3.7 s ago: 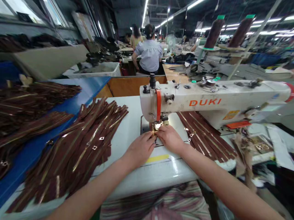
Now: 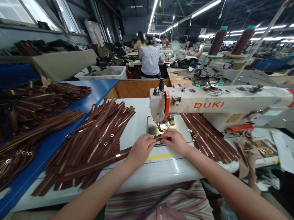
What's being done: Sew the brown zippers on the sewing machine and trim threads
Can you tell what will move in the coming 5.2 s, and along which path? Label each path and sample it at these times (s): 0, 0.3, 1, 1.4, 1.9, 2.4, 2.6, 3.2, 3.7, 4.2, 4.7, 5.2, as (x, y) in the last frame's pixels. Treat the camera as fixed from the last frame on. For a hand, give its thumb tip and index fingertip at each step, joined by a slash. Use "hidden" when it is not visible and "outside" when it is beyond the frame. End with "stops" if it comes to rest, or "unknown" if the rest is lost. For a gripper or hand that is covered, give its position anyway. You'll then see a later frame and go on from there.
brown zipper with gold teeth: (113, 159) (113, 158) (113, 158) (156, 140) (158, 176) (158, 173) (159, 172) (159, 173) (159, 171) (159, 171) (163, 167) (163, 164)
left hand: (155, 141)/(157, 143) (153, 141)/(156, 143) (152, 144)/(157, 143) (154, 144)/(158, 146) (159, 148)/(162, 147) (157, 147)/(162, 143) (158, 144)/(161, 142) (157, 144)/(161, 141) (156, 144)/(162, 139) (156, 144)/(162, 138) (158, 139)/(162, 135) (158, 138)/(162, 135)
right hand: (163, 140)/(161, 141) (162, 138)/(161, 141) (162, 137)/(161, 140) (162, 137)/(161, 139) (162, 136)/(161, 138) (164, 136)/(162, 137) (164, 146)/(161, 146) (163, 148)/(162, 149) (162, 148)/(162, 149) (163, 148)/(163, 150) (164, 141)/(165, 144) (163, 140)/(164, 142)

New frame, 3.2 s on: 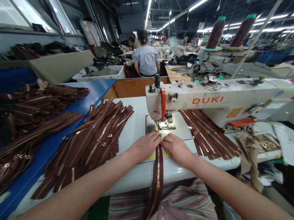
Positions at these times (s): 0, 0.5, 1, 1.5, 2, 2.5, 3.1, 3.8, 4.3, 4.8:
brown zipper with gold teeth: (159, 171) (158, 170) (158, 169) (162, 165) (162, 163) (162, 163) (162, 164) (162, 163) (162, 162) (161, 160)
left hand: (156, 143)/(160, 139) (154, 143)/(161, 137) (155, 143)/(161, 137) (157, 137)/(161, 134) (157, 137)/(161, 133) (157, 135)/(161, 132) (157, 135)/(160, 134) (157, 134)/(160, 134) (158, 134)/(160, 135) (157, 137)/(160, 133)
right hand: (161, 146)/(161, 148) (161, 147)/(161, 147) (162, 146)/(163, 148) (162, 139)/(164, 142) (162, 138)/(163, 140) (162, 138)/(163, 141) (163, 138)/(163, 140) (163, 138)/(163, 140) stops

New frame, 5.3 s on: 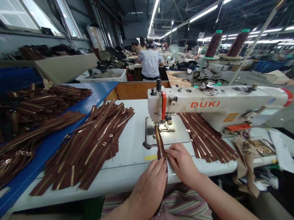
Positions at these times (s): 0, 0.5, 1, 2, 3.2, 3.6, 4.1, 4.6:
left hand: (164, 173)/(171, 165) (163, 164)/(168, 158) (165, 164)/(168, 157) (162, 157)/(165, 160) (159, 150)/(163, 148) (159, 151)/(163, 148) (159, 150)/(163, 148) (159, 140)/(161, 138)
right hand: (169, 154)/(163, 154) (166, 153)/(162, 152) (167, 152)/(162, 152) (166, 157)/(162, 155) (166, 154)/(165, 153) (166, 153)/(164, 153) (165, 152)/(164, 151) (163, 140)/(163, 141)

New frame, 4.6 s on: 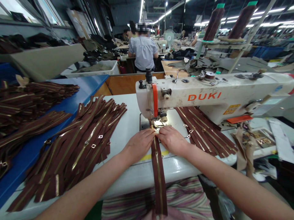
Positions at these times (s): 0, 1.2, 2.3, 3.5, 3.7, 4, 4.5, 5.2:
brown zipper with gold teeth: (157, 156) (146, 157) (65, 139) (63, 144) stops
brown zipper with gold teeth: hidden (187, 127) (187, 127) (181, 137) (177, 135) (178, 139) (170, 148) (181, 162)
left hand: (154, 138)/(156, 135) (152, 150)/(152, 141) (73, 128)/(79, 127) (185, 155)/(184, 158) (169, 154)/(175, 151) (159, 159)/(171, 148) (166, 162)/(166, 154) (189, 182)/(192, 191)
right hand: (159, 138)/(158, 139) (158, 134)/(157, 135) (168, 138)/(164, 140) (183, 139)/(184, 134) (181, 144)/(179, 139) (172, 155)/(169, 146) (169, 153)/(167, 157) (179, 135)/(175, 136)

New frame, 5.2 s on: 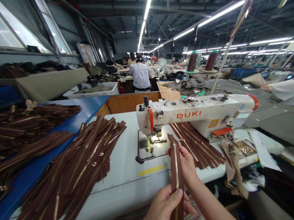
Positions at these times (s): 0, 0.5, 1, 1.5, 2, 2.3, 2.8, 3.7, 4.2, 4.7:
brown zipper with gold teeth: (176, 174) (151, 178) (144, 155) (147, 147) (147, 145) (146, 145) (148, 144) (148, 143) (150, 141) (150, 141)
left hand: (183, 190)/(188, 202) (149, 167)/(156, 171) (142, 137)/(141, 141) (146, 154)/(150, 148) (148, 156)/(151, 147) (148, 155)/(150, 149) (149, 152)/(151, 147) (149, 151)/(152, 147) (152, 152)/(153, 147) (152, 151)/(154, 146)
right hand: (172, 147)/(170, 150) (152, 176)/(150, 185) (148, 164)/(152, 170) (151, 155)/(152, 156) (153, 155)/(150, 155) (152, 156)/(150, 158) (158, 142)/(155, 144) (148, 138)/(148, 137) (150, 137)/(149, 135) (151, 137)/(150, 137)

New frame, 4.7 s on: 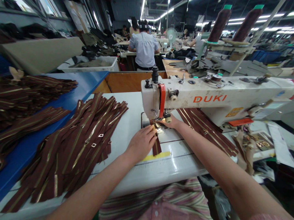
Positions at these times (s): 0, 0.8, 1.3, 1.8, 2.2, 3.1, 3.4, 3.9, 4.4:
left hand: (156, 136)/(158, 131) (157, 152)/(159, 144) (157, 160)/(161, 155) (156, 163)/(161, 156) (157, 160)/(162, 153) (158, 163)/(163, 155) (158, 164)/(162, 155) (157, 161)/(161, 154) (156, 147)/(159, 142)
right hand: (155, 122)/(154, 121) (168, 133)/(164, 134) (165, 155)/(159, 152) (164, 158)/(159, 155) (165, 160)/(159, 155) (159, 141)/(158, 140) (158, 143)/(158, 142) (158, 141)/(159, 142) (157, 132)/(158, 135)

